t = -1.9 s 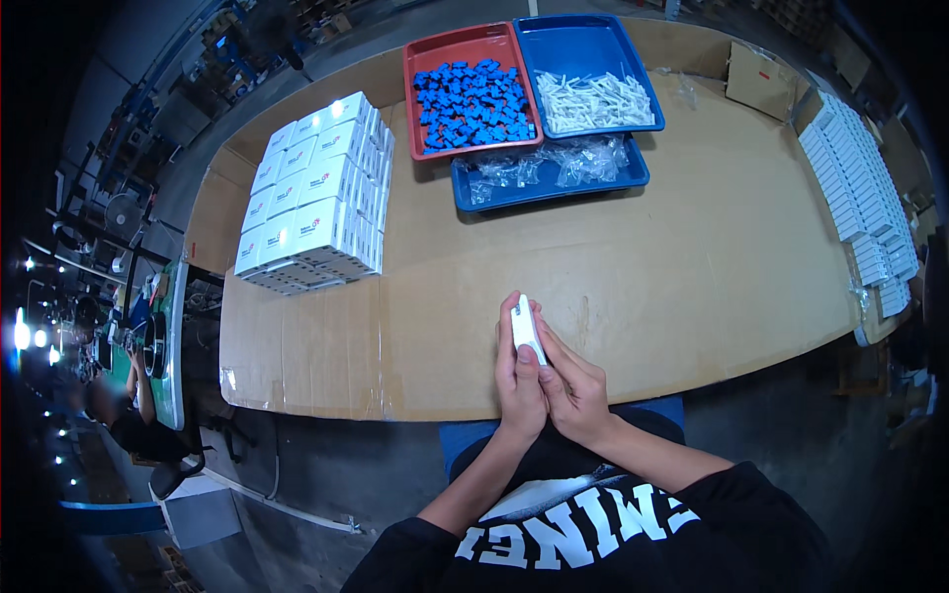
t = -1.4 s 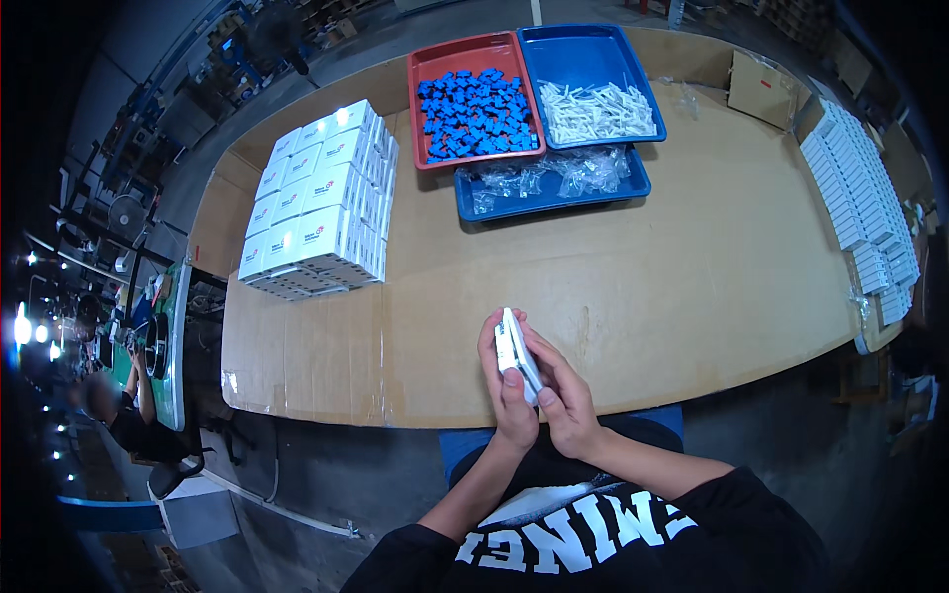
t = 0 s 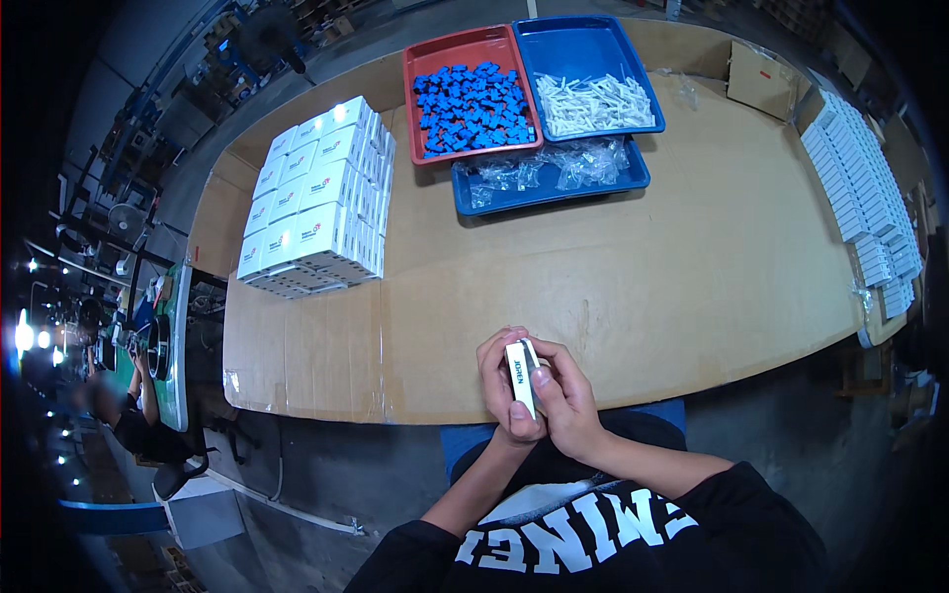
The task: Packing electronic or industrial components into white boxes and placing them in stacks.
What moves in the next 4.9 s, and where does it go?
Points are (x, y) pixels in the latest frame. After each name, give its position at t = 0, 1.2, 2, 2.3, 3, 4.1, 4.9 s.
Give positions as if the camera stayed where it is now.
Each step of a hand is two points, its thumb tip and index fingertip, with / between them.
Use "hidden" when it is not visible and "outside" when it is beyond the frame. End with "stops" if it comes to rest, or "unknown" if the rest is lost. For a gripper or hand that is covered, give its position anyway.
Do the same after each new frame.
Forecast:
white square component base: (519, 378) (543, 355) (516, 339) (516, 342) (531, 343) (520, 340) (515, 347)
white square cover plate: (531, 374) (563, 355) (532, 340) (530, 343) (541, 340) (530, 339) (528, 348)
left hand: (519, 404)/(509, 333) (517, 333)/(566, 328) (516, 338)/(531, 327) (514, 337)/(535, 333) (533, 344)/(512, 310) (506, 348)/(513, 305) (507, 355)/(505, 307)
right hand: (532, 374)/(524, 341) (548, 388)/(555, 324) (549, 371)/(543, 332) (548, 371)/(542, 336) (564, 332)/(553, 326) (535, 374)/(537, 334) (540, 373)/(535, 336)

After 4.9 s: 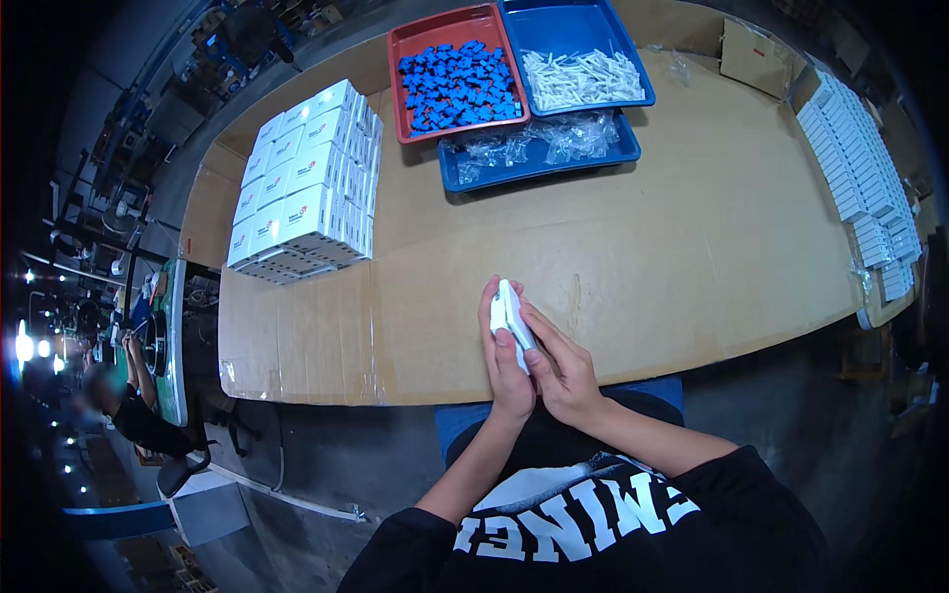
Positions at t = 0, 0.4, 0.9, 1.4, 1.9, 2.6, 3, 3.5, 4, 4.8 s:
white square component base: (504, 322) (520, 321) (513, 337) (506, 346) (525, 357) (529, 352) (523, 328) (507, 313) (513, 310) (514, 301)
white square cover plate: (517, 323) (526, 319) (520, 334) (517, 341) (547, 358) (536, 355) (574, 285) (589, 307) (566, 250) (572, 274)
left hand: (496, 330)/(495, 282) (531, 351)/(495, 281) (525, 366)/(498, 298) (496, 367)/(494, 301) (502, 320)/(543, 314) (514, 316)/(555, 316) (488, 307)/(527, 289) (518, 345)/(498, 308) (542, 337)/(500, 278) (542, 325)/(500, 280)
right hand: (531, 348)/(525, 311) (535, 322)/(525, 303) (519, 346)/(515, 309) (523, 346)/(512, 313) (529, 395)/(522, 320) (531, 384)/(530, 315) (592, 295)/(595, 249) (600, 351)/(608, 325) (586, 266)/(589, 254) (550, 145)/(556, 143)

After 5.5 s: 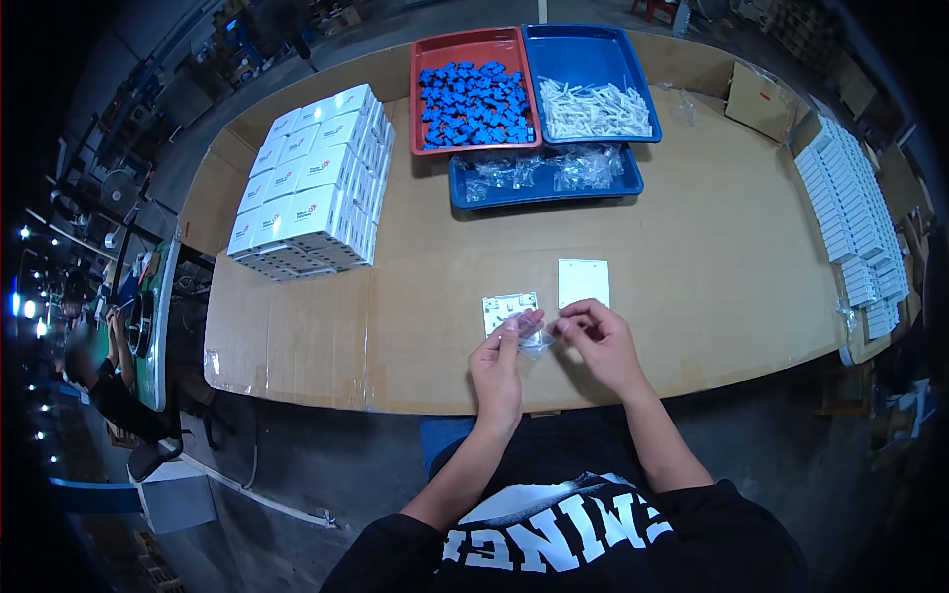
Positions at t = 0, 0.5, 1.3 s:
left hand: (510, 321)/(531, 314) (491, 319)/(509, 310) (504, 322)/(520, 308)
right hand: (564, 326)/(563, 316) (585, 339)/(588, 325) (538, 360)/(531, 365)

